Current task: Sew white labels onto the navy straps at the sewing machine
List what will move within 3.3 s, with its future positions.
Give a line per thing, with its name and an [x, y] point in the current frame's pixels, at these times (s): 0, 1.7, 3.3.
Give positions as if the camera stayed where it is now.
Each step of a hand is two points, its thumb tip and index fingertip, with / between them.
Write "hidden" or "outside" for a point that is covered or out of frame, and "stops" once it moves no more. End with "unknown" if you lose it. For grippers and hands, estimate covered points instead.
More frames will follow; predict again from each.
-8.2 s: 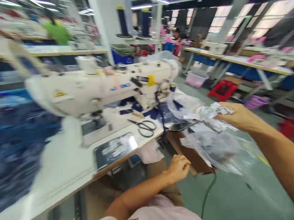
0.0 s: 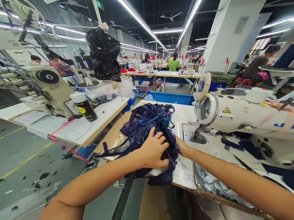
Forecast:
tied bundle of navy garments: [149, 137] [159, 141] [147, 143]
left hand: [167, 158]/[166, 151] [142, 182]/[146, 174] [167, 132]/[172, 131]
right hand: [166, 134]/[165, 138] [166, 130]/[165, 134] [169, 169]/[157, 170]

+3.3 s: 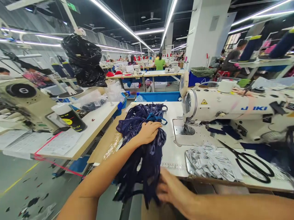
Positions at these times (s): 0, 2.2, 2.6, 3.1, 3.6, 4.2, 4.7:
tied bundle of navy garments: [142, 144] hidden [144, 128] stops
black scissors: [246, 160] [246, 160] [246, 160] [249, 158] [253, 151] [260, 152] [260, 152]
navy garment strap: hidden hidden [203, 174] [194, 134] [183, 131] [195, 131] [198, 134]
right hand: [161, 164]/[152, 167] outside outside [239, 143]/[232, 141] [255, 148]/[248, 146] [229, 131]/[225, 130] [221, 144]/[222, 146]

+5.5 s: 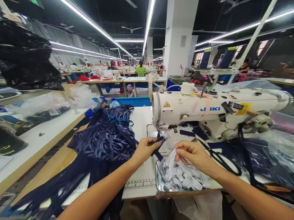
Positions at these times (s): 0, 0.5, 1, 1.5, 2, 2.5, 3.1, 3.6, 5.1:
navy garment strap: [157, 145] [152, 149] [152, 150] [152, 150] [161, 137] [160, 144] [159, 140] stops
single white label: [173, 155] [158, 145] [157, 144] [159, 146] hidden hidden hidden hidden hidden
small navy fabric tab: [187, 133] [187, 133] [187, 133] [187, 133] [186, 131] [168, 135] [166, 140] [164, 141] [163, 137]
left hand: [164, 143]/[159, 148] [159, 143]/[159, 148] [160, 145]/[159, 148] [160, 149]/[159, 151] [161, 139]/[159, 144] [161, 145]/[159, 148] [159, 143]/[158, 147] [160, 144]/[160, 145] [155, 148]/[160, 143]
right hand: [176, 149]/[174, 152] [159, 139]/[161, 144] [158, 141]/[160, 145] [162, 145]/[162, 149] [195, 132]/[191, 133] [173, 141]/[173, 141] [169, 139]/[168, 143] [165, 140]/[167, 144] [170, 144]/[161, 144]

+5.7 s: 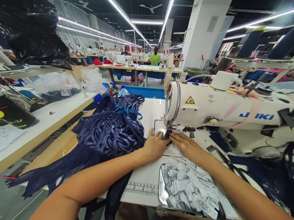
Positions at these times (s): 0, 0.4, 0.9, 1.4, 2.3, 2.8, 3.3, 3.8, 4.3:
navy garment strap: [165, 136] [166, 136] [166, 135] [168, 135] [165, 135] [161, 135] [159, 132] [159, 133] [165, 133]
left hand: [169, 145]/[170, 140] [170, 145]/[170, 139] [170, 143]/[170, 138] [166, 143]/[167, 141] [161, 145]/[166, 141] [154, 129]/[156, 131] [154, 145]/[157, 136] [156, 147]/[162, 141] [166, 139]/[165, 138]

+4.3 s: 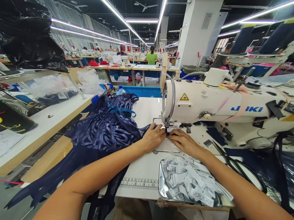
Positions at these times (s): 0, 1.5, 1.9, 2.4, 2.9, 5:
navy garment strap: [163, 130] [163, 131] [162, 128] [159, 124] [159, 124] [164, 129]
left hand: [164, 136]/[164, 135] [160, 141]/[164, 135] [160, 136]/[159, 133] [160, 131]/[162, 127] stops
right hand: [173, 139]/[166, 139] [171, 140]/[167, 135] [172, 135]/[170, 130] [181, 142]/[176, 144] [179, 142]/[175, 145] [178, 128]/[179, 134]

